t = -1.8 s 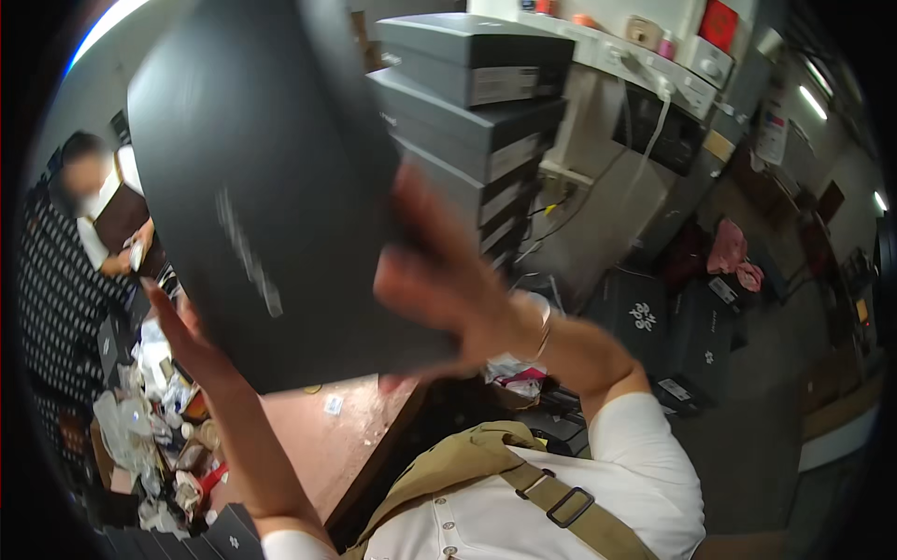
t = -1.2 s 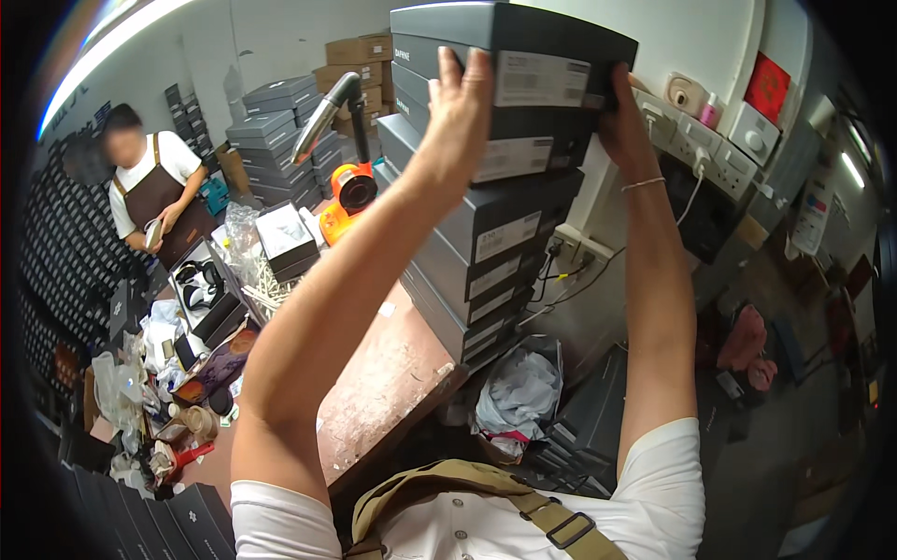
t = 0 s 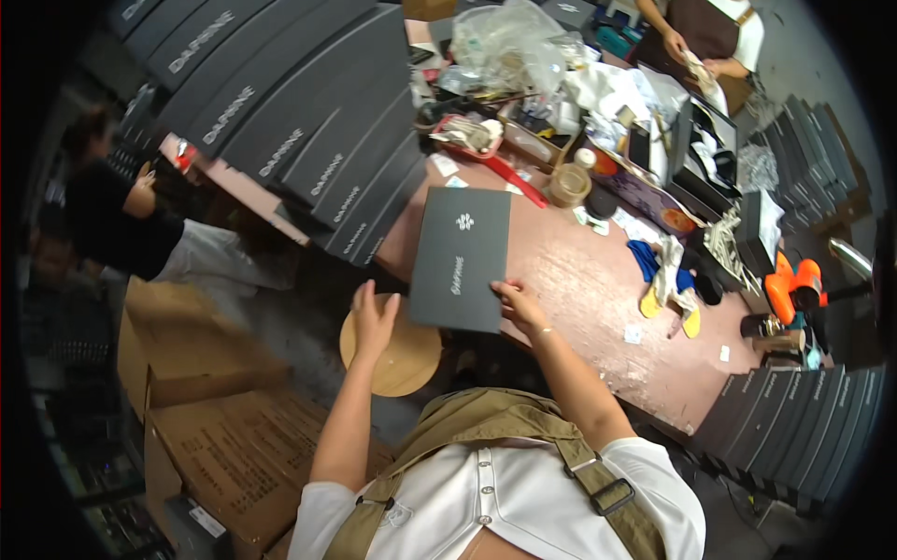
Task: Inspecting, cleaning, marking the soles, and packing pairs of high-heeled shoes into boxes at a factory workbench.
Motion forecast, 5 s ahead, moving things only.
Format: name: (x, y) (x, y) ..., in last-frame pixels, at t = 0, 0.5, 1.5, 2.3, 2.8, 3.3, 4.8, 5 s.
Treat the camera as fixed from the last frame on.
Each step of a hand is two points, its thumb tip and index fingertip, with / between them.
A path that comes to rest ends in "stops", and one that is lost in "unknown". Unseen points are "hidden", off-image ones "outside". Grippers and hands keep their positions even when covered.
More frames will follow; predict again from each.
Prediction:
grey shoebox base with white interior: (460, 269) (596, 315) (584, 307) (600, 305) stops
dark grey shoebox lid: (461, 258) (599, 302) (488, 263) stops
black heeled loafer with buckle: hidden hidden hidden hidden (587, 290) (562, 276) (592, 296) (547, 311)
white translucent shoe bag: hidden hidden (600, 301) (629, 288) (602, 284) (559, 291) (543, 246) (543, 246)
crumpled white paper wad: hidden hidden hidden hidden hidden hidden (585, 289) (536, 310)
left hand: (396, 300)/(376, 284) (558, 298)/(560, 306) (591, 335)/(588, 316) (583, 333)/(588, 311) (560, 289)/(575, 301) (520, 282)/(532, 282) (535, 252)/(543, 262) (535, 259)/(559, 289)
right hand: (493, 286)/(504, 283) (636, 337)/(616, 335) (594, 355)/(599, 343) (654, 302)/(663, 284) (628, 305)/(631, 298) (558, 361)/(557, 361) (593, 340)/(609, 320) (554, 353)/(563, 318)

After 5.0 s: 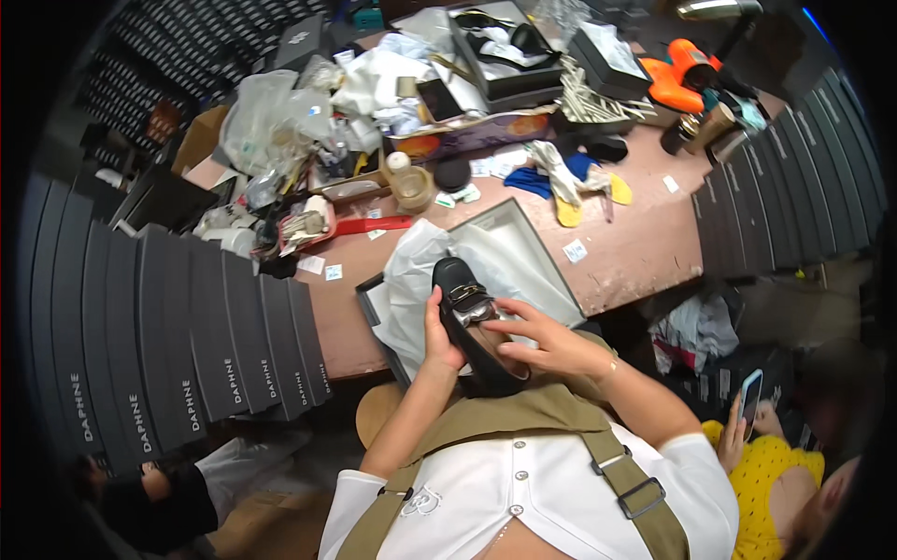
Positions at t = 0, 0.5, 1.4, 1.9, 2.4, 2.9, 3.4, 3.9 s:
black heeled loafer with buckle: (476, 322) (489, 338) (459, 297) (463, 305) (492, 337) (481, 328) (457, 317) (460, 299)
crumpled white paper wad: (476, 314) (482, 322) (523, 265) stops
white card toe insert: hidden hidden hidden hidden hidden hidden (529, 275) (542, 289)
left hand: (431, 287)/(474, 288) (440, 302)/(476, 294) (408, 269)/(439, 262) (415, 263)/(451, 258) (450, 289)/(489, 292) (442, 290)/(475, 290) (407, 283)/(443, 282) (416, 276)/(448, 266)
right hand: (508, 355)/(490, 321) (492, 331)/(493, 325) (475, 322)/(463, 309) (491, 329)/(485, 326) (488, 336)/(482, 320) (484, 329)/(488, 327) (518, 291)/(519, 279) (492, 349)/(481, 329)

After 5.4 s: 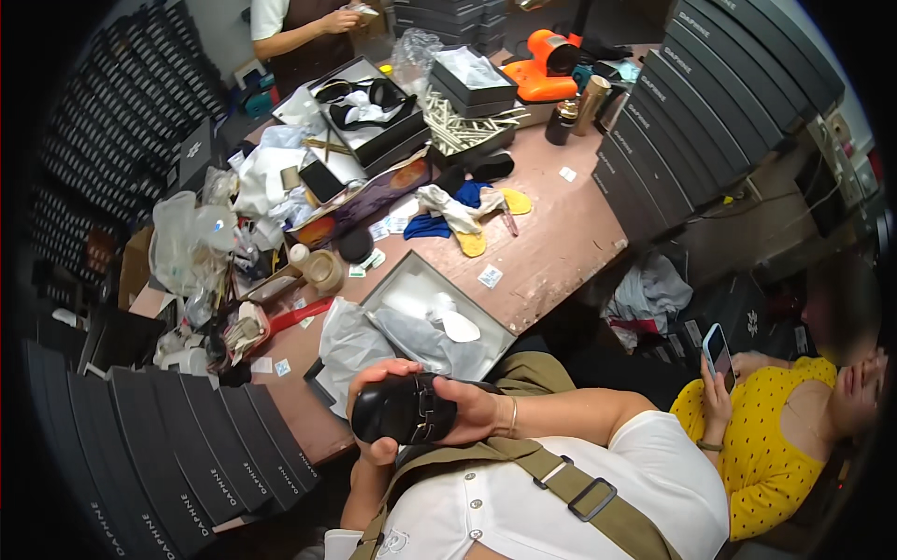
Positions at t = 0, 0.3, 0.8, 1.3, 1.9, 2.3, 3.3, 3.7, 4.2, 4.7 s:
black heeled loafer with buckle: (413, 409) (428, 452) (440, 434) (435, 423) (385, 395) (391, 395) (387, 384) (394, 386) (411, 385) (402, 389)
crumpled white paper wad: (442, 308) (442, 308) (442, 308) (442, 308) (442, 308) (442, 308) (440, 306) (430, 396) (422, 375) hidden
left hand: (386, 447)/(371, 370) (447, 513)/(377, 468) (432, 511)/(393, 480) (453, 519)/(419, 505) (334, 356)/(355, 342) (344, 376)/(385, 354) (360, 363)/(388, 350) (369, 359)/(395, 350) (376, 351)/(408, 341) (360, 364)/(390, 347)
right hand: (438, 380)/(395, 387) (454, 432)/(397, 454) (484, 440)/(424, 461) (460, 478)/(428, 489) (440, 328)/(434, 317) (467, 344)/(458, 329) (443, 313)/(427, 297) (446, 397)/(424, 378) (437, 381)/(429, 375) (411, 376)/(382, 339)

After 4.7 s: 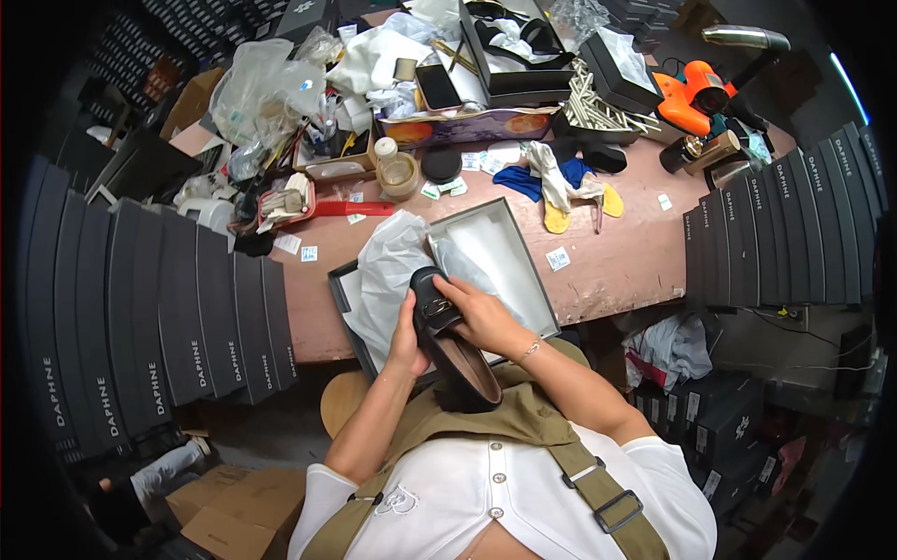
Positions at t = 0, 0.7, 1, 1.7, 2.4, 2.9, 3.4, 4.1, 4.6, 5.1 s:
black heeled loafer with buckle: (453, 339) (358, 285) stops
black heeled loafer with buckle: hidden (450, 305) (431, 275) (448, 280) (533, 304) (482, 303) (446, 342) (444, 343) (417, 328) (368, 311)
white translucent shoe bag: (465, 266) (451, 304) (430, 274) (434, 288) (388, 264) (492, 264) stops
crumpled white paper wad: hidden hidden hidden hidden hidden (482, 293) (438, 330) (456, 298) (468, 277) (468, 277)
left hand: (407, 286)/(443, 283) (415, 270)/(425, 263) (357, 280)/(376, 261) (350, 284)/(381, 259) (275, 237)/(290, 226) (433, 259)/(478, 265) (392, 298)/(427, 287) (384, 309)/(410, 289) (357, 299)/(390, 286) (311, 324)/(359, 251)
right hand: (452, 322)/(443, 273) (480, 311)/(479, 297) (432, 329)/(425, 313) (463, 356)/(475, 355) (575, 341)/(567, 314) (526, 345)/(516, 324) (461, 333)/(469, 327) (431, 332)/(436, 326) (491, 288)/(487, 272) (447, 323)/(380, 311)

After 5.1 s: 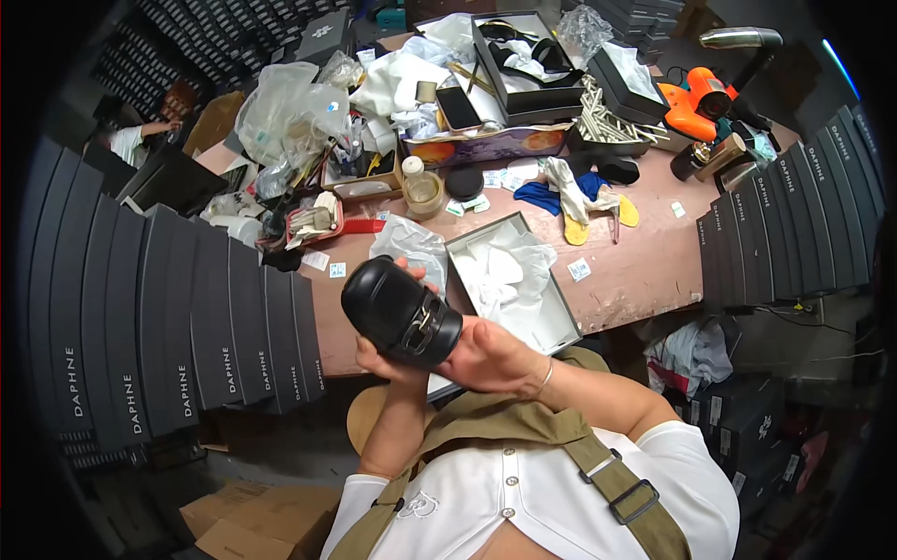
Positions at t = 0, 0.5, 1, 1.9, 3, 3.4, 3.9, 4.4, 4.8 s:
black heeled loafer with buckle: (404, 316) (440, 336) (445, 353) (512, 413) (501, 411) (488, 396) (419, 338) (482, 361) (489, 349)
white card toe insert: (505, 266) (505, 266) (505, 266) (505, 266) (505, 266) (505, 266) (505, 266) (514, 312) (486, 343)
left hand: (349, 328)/(394, 261) (397, 405)/(396, 282) (375, 393)/(400, 300) (472, 543)/(461, 539) (468, 539)/(467, 511) (494, 473)/(478, 438) (378, 270)/(410, 258) (430, 327)/(477, 319) (441, 317)/(486, 314)
right hand: (482, 321)/(417, 314) (457, 349)/(436, 338) (520, 331)/(432, 331) (564, 527)/(488, 512) (518, 475)/(453, 471) (490, 403)/(451, 414) (521, 307)/(512, 288) (539, 322)/(530, 310) (497, 359)/(488, 348)

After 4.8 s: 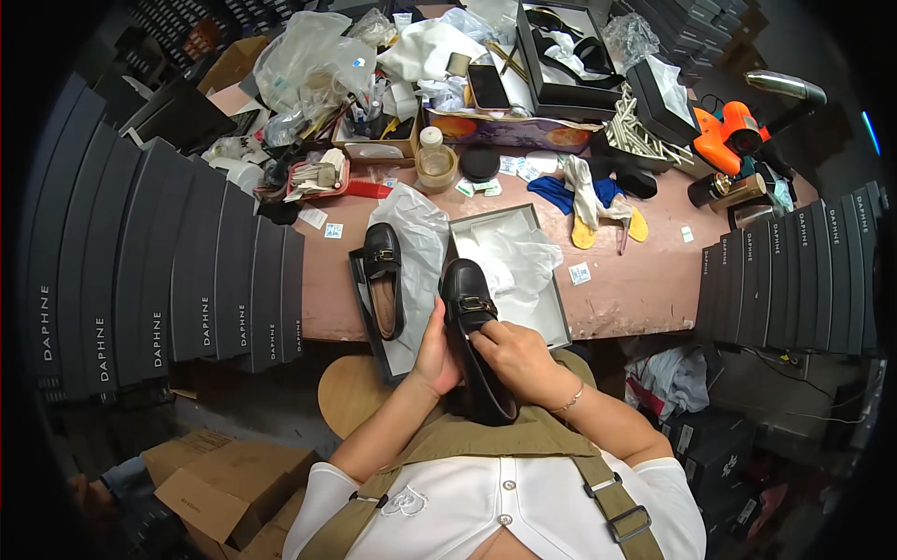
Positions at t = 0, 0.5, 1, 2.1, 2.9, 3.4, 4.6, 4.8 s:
black heeled loafer with buckle: (383, 279) (383, 279) (383, 279) (383, 279) (383, 285) (431, 308) (427, 327) (446, 329)
black heeled loafer with buckle: (476, 339) (455, 352) (473, 336) (478, 327) (493, 295) (486, 295) (501, 283) (490, 291)
crumpled white paper wad: (498, 277) (494, 276) (474, 340) hidden hidden hidden hidden hidden
left hand: (433, 299)/(481, 303) (410, 322)/(458, 324) (447, 315)/(466, 308) (473, 339)/(489, 313) (377, 307)/(365, 294) (432, 342)/(417, 312) (415, 322)/(451, 312) (417, 335)/(460, 316)
right hand: (485, 352)/(478, 339) (499, 288)/(486, 263) (486, 348)/(487, 328) (489, 327)/(479, 262) (510, 314)/(520, 277) (504, 341)/(518, 297) (532, 301)/(526, 289) (565, 251)/(562, 250)

